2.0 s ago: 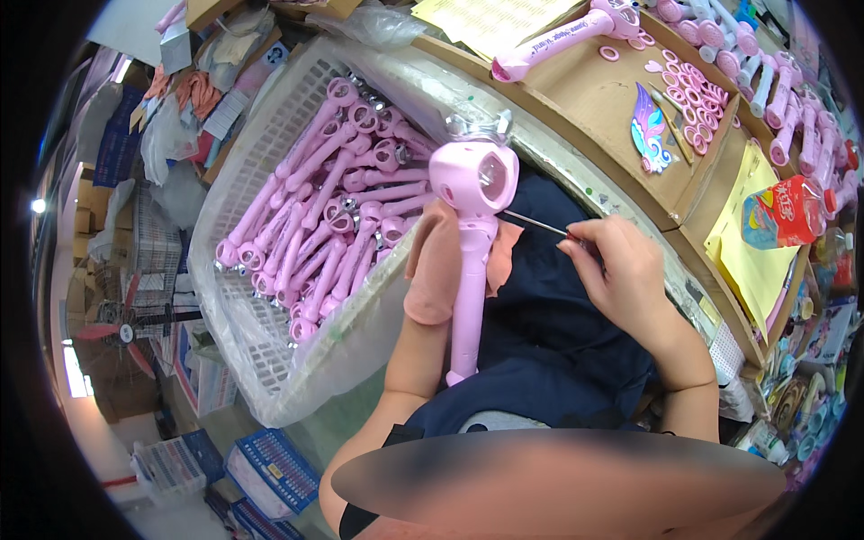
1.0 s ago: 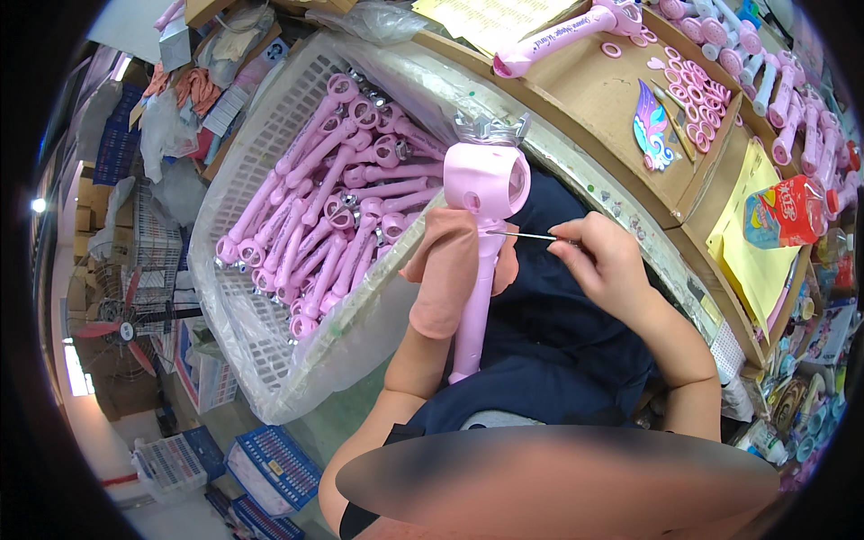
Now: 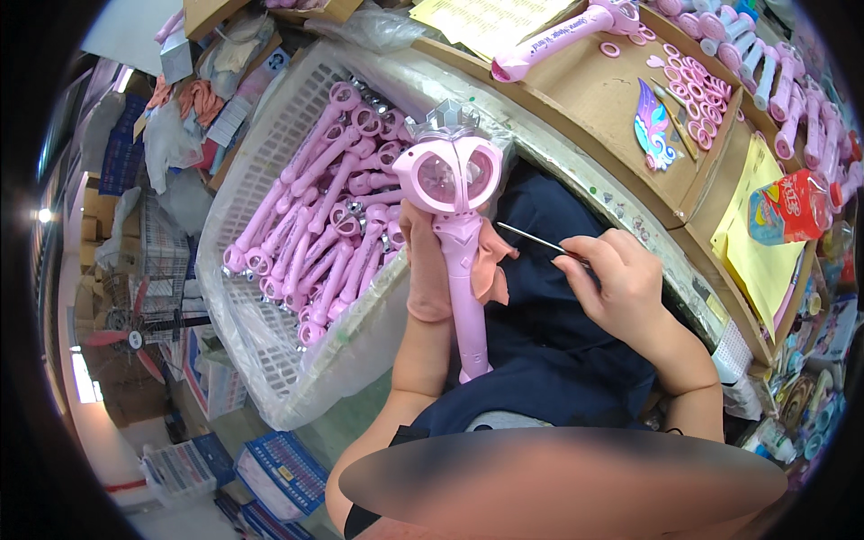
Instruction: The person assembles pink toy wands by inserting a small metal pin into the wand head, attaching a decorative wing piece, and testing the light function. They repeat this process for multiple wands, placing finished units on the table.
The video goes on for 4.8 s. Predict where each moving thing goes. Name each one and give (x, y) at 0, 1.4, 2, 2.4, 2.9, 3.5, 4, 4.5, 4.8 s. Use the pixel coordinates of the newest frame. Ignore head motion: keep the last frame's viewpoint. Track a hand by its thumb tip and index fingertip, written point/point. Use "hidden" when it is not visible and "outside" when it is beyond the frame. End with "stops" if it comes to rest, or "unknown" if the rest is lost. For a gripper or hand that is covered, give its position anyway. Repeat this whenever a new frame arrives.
pink toy wand with silver crown: (460, 243) (471, 249) (475, 251) (438, 204) (470, 184) (473, 186) (459, 200) (466, 194) (456, 204)
thin metal pin tool: (533, 239) (522, 236) (527, 236) (528, 254) (551, 265) (550, 271) (548, 287) (547, 284) (547, 291)
peach wiping cloth: (432, 263) (435, 269) (436, 277) (415, 242) (453, 247) (451, 255) (411, 239) (449, 258) (411, 244)
left hand: (419, 195)/(492, 207) (476, 229)/(500, 258) (493, 264)/(477, 244) (367, 179)/(460, 172) (509, 217)/(502, 212) (482, 224)/(486, 212) (368, 180)/(464, 149) (485, 217)/(505, 220) (390, 186)/(468, 179)
right hand: (561, 263)/(573, 249) (537, 254)/(550, 247) (539, 251)/(552, 251) (492, 330)/(517, 288) (499, 298)/(528, 278) (501, 300)/(531, 281) (503, 313)/(530, 293) stops

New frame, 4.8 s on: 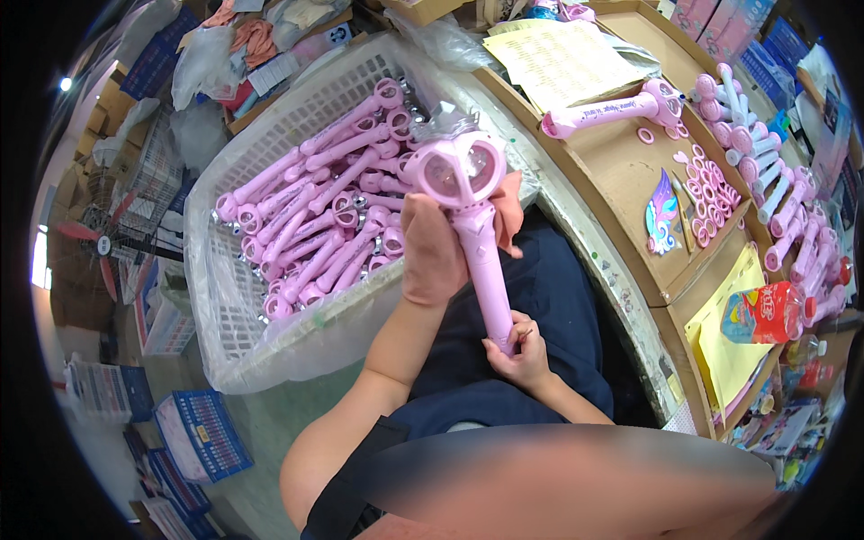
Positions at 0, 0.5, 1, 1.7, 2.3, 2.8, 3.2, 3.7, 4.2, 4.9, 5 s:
pink toy wand with silver crown: (475, 229) (482, 228) (483, 231) (470, 238) (473, 238) (464, 259) (488, 265) (491, 265) (465, 258) (464, 270) (457, 270)
thin metal pin tool: (529, 333) (530, 329) hidden hidden hidden (675, 249) (668, 241) stops
blue and purple decorative wing: (661, 215) (661, 215) (661, 215) (661, 215) (661, 215) (661, 215) (661, 215) (661, 215) (660, 206) (539, 262) (531, 263)
peach wiping cloth: (433, 251) (457, 276) (445, 259) (432, 258) (455, 286) (425, 261) (451, 264) (462, 265) (496, 269) (499, 292) (493, 288)
left hand: (435, 192)/(501, 211) (510, 250)/(514, 261) (498, 231)/(520, 234) (415, 210)/(501, 231) (494, 261)/(508, 285) (436, 198)/(490, 230) (488, 225)/(485, 200) (467, 201)/(512, 206) (423, 214)/(493, 202) (425, 230)/(509, 224) (433, 223)/(486, 214)
right hand: (482, 345)/(512, 336) (483, 343)/(514, 334) (481, 346)/(512, 335) (478, 353)/(510, 340) (480, 356)/(511, 343) (663, 250)/(675, 256) (541, 241)/(568, 189) (520, 236)/(537, 184) (652, 204)/(667, 212) (531, 274)/(539, 292) (533, 269)/(517, 281)

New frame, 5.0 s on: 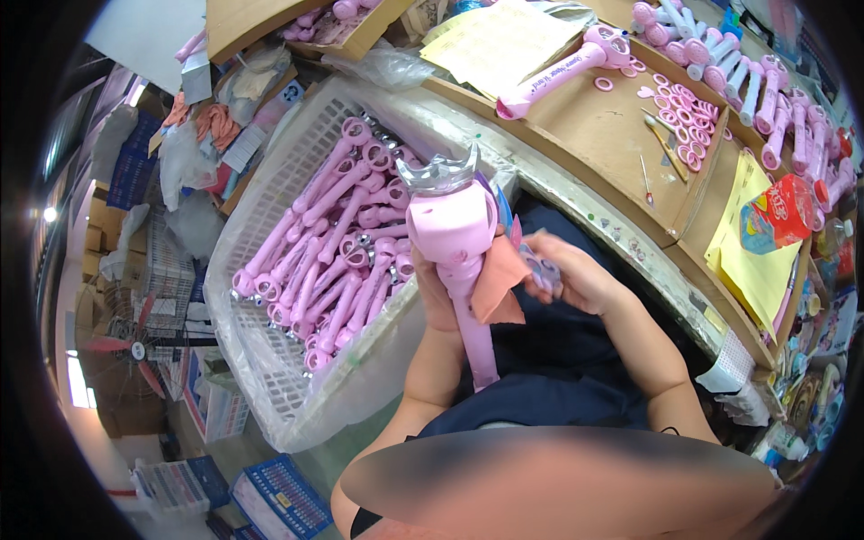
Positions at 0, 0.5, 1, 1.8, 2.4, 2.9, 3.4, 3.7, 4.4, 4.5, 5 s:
pink toy wand with silver crown: (460, 274) (478, 274) (499, 267) (473, 261) (503, 264) (510, 257) (442, 261) (453, 250) (548, 32) (537, 42) (509, 62)
pink toy wand with silver crown: hidden hidden hidden hidden hidden hidden hidden hidden (410, 191) (410, 191) (428, 176)
blue and purple decorative wing: (524, 246) (529, 243) (615, 240) (607, 200) (604, 246) (598, 202) (644, 140) (627, 122) stops
peach wiping cloth: (499, 281) (513, 274) (463, 289) (439, 283) (461, 286) (481, 293) (430, 284) (433, 283) (305, 309) (298, 333) (302, 326)
left hand: (423, 239)/(471, 213) (434, 229)/(470, 210) (464, 231)/(495, 219) (435, 225)/(491, 246) (506, 260)/(500, 241) (521, 281)/(525, 266) (451, 254)/(468, 244) (426, 238)/(467, 231) (317, 286)/(310, 283) (302, 306)/(297, 307) (310, 295)/(310, 306)
right hand: (532, 251)/(521, 266) (524, 285)/(529, 288) (530, 248)/(528, 266) (557, 223)/(558, 257) (536, 249)/(528, 265) (542, 227)/(535, 260) (604, 181)/(604, 211) (527, 291)/(524, 275) (521, 35)/(527, 35) (515, 31)/(533, 30) (476, 221)/(472, 210)

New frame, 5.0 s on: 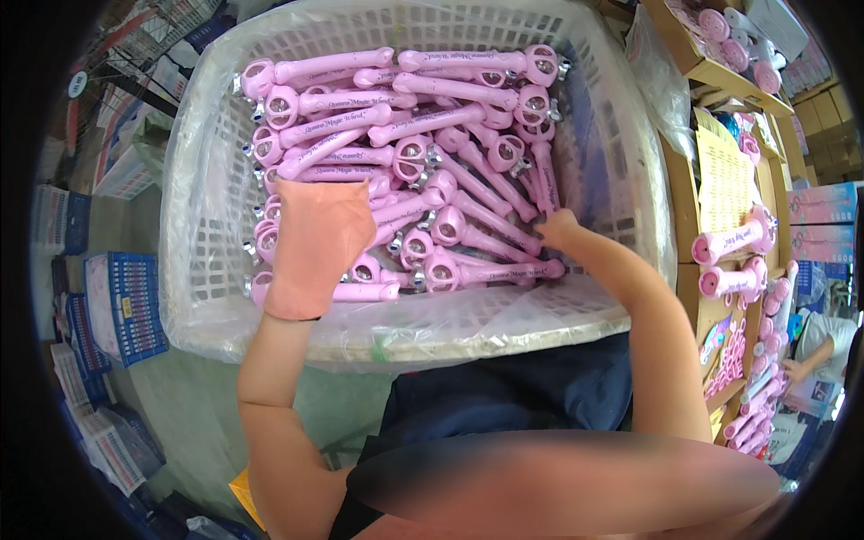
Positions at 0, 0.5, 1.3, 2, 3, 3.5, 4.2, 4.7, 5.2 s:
pink toy wand with silver crown: (544, 169) (563, 165) (600, 382) (615, 336) (675, 413) (688, 415) (605, 406) (599, 395) (611, 406)
peach wiping cloth: (320, 243) (312, 228) (586, 364) (558, 423) (541, 440) (560, 477) (574, 400) (568, 403) (569, 410)
left hand: (363, 210)/(352, 225) (355, 198)/(352, 206) (609, 340)/(633, 331) (600, 422)/(595, 421) (577, 452)/(568, 445) (607, 422)/(584, 448) (635, 387)/(642, 340) (616, 392)/(635, 366) (635, 382)/(636, 342)
right hand: (537, 244)/(541, 230) (573, 193)/(578, 185) (546, 445)/(542, 407) (533, 420)/(558, 385) (717, 394)/(706, 355) (692, 412)/(702, 366) (550, 411)/(578, 391) (547, 402)/(572, 384) (552, 411)/(581, 395)

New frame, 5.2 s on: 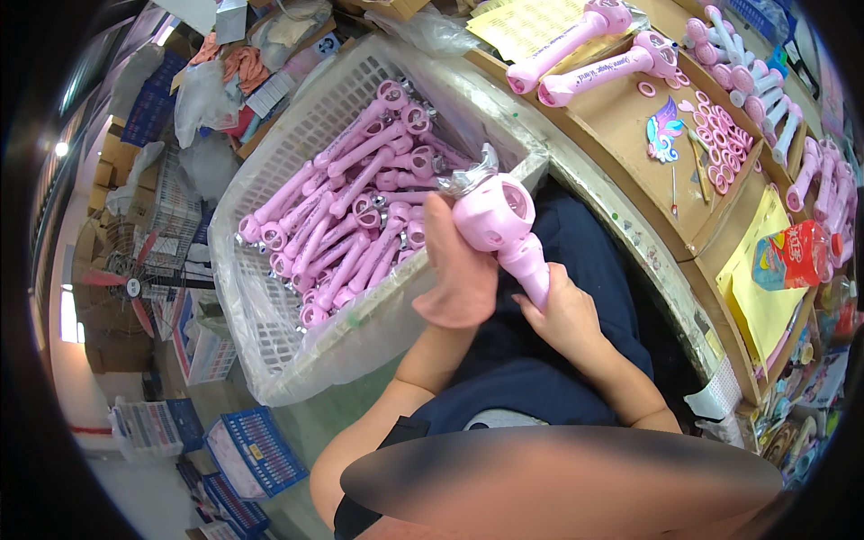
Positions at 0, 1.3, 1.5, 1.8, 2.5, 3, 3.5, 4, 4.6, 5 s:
pink toy wand with silver crown: (520, 252) (506, 249) (555, 269) (567, 294) (455, 196) (441, 200) (451, 209) (531, 216) (513, 224) (507, 229)
peach wiping cloth: (456, 273) (454, 271) (478, 303) (481, 326) (398, 206) (411, 214) (418, 221) (474, 247) (482, 261) (478, 263)
left hand: (496, 213)/(479, 188) (504, 241)/(493, 222) (559, 270)/(544, 233) (568, 289)/(562, 255) (415, 147)/(419, 146) (423, 154)/(372, 138) (450, 178)/(411, 153) (502, 213)/(518, 201) (512, 235)/(501, 231) (512, 252)/(526, 254)
right hand: (518, 302)/(544, 274) (540, 263)/(539, 262) (619, 230)/(604, 202) (603, 293)/(576, 272) (530, 299)/(543, 237) (547, 317)/(522, 286) (538, 295)/(504, 305) (532, 225)/(520, 226) (517, 247)/(517, 246) (666, 181)/(682, 185)

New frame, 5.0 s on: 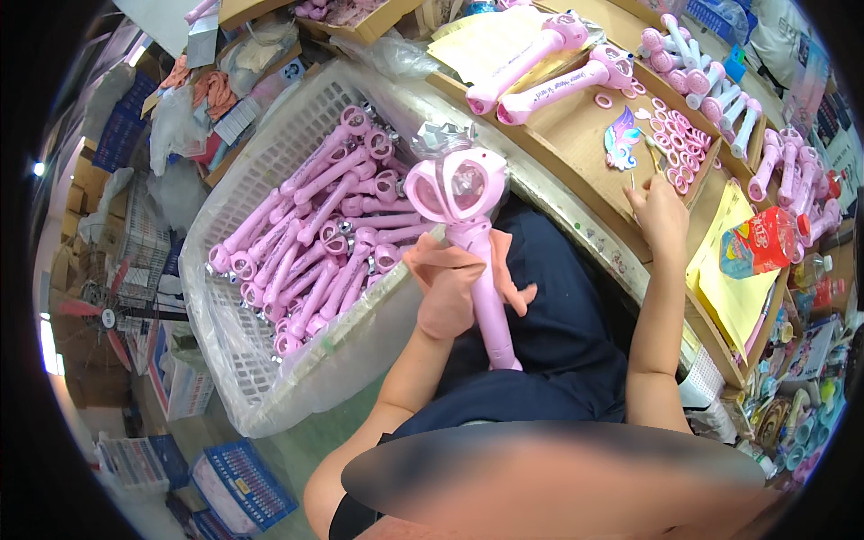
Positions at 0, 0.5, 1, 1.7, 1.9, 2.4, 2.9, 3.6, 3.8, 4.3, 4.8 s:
pink toy wand with silver crown: (473, 246) (459, 248) (459, 234) (465, 222) (460, 223) (456, 226) (439, 239) (444, 245) (451, 241) (447, 252) (474, 270)
thin metal pin tool: (633, 182) (599, 203) (554, 229) (503, 326) (504, 324) (501, 330) (490, 343) (489, 237) (494, 236) (506, 259) (522, 274)
peach wiping cloth: (447, 281) (458, 286) (439, 281) (452, 276) (451, 277) (432, 262) (409, 260) (410, 267) (416, 270) (415, 296) (423, 308)
left hand: (479, 267)/(493, 268) (434, 259)/(456, 235) (501, 277)/(500, 284) (478, 256)/(484, 228) (494, 266)/(492, 238) (442, 211)/(483, 221) (399, 205)/(471, 204) (408, 211)/(476, 203) (433, 220)/(485, 210) (456, 271)/(455, 270) (433, 270)/(452, 231)
right hand: (626, 188)/(642, 190) (600, 174)/(600, 165) (529, 249)/(529, 235) (484, 340)/(503, 309) (486, 339)/(503, 308) (485, 345)/(498, 311) (490, 348)/(492, 325) (520, 262)/(519, 248) (527, 260)/(523, 243) (519, 273)/(524, 260) (522, 281)/(521, 280)

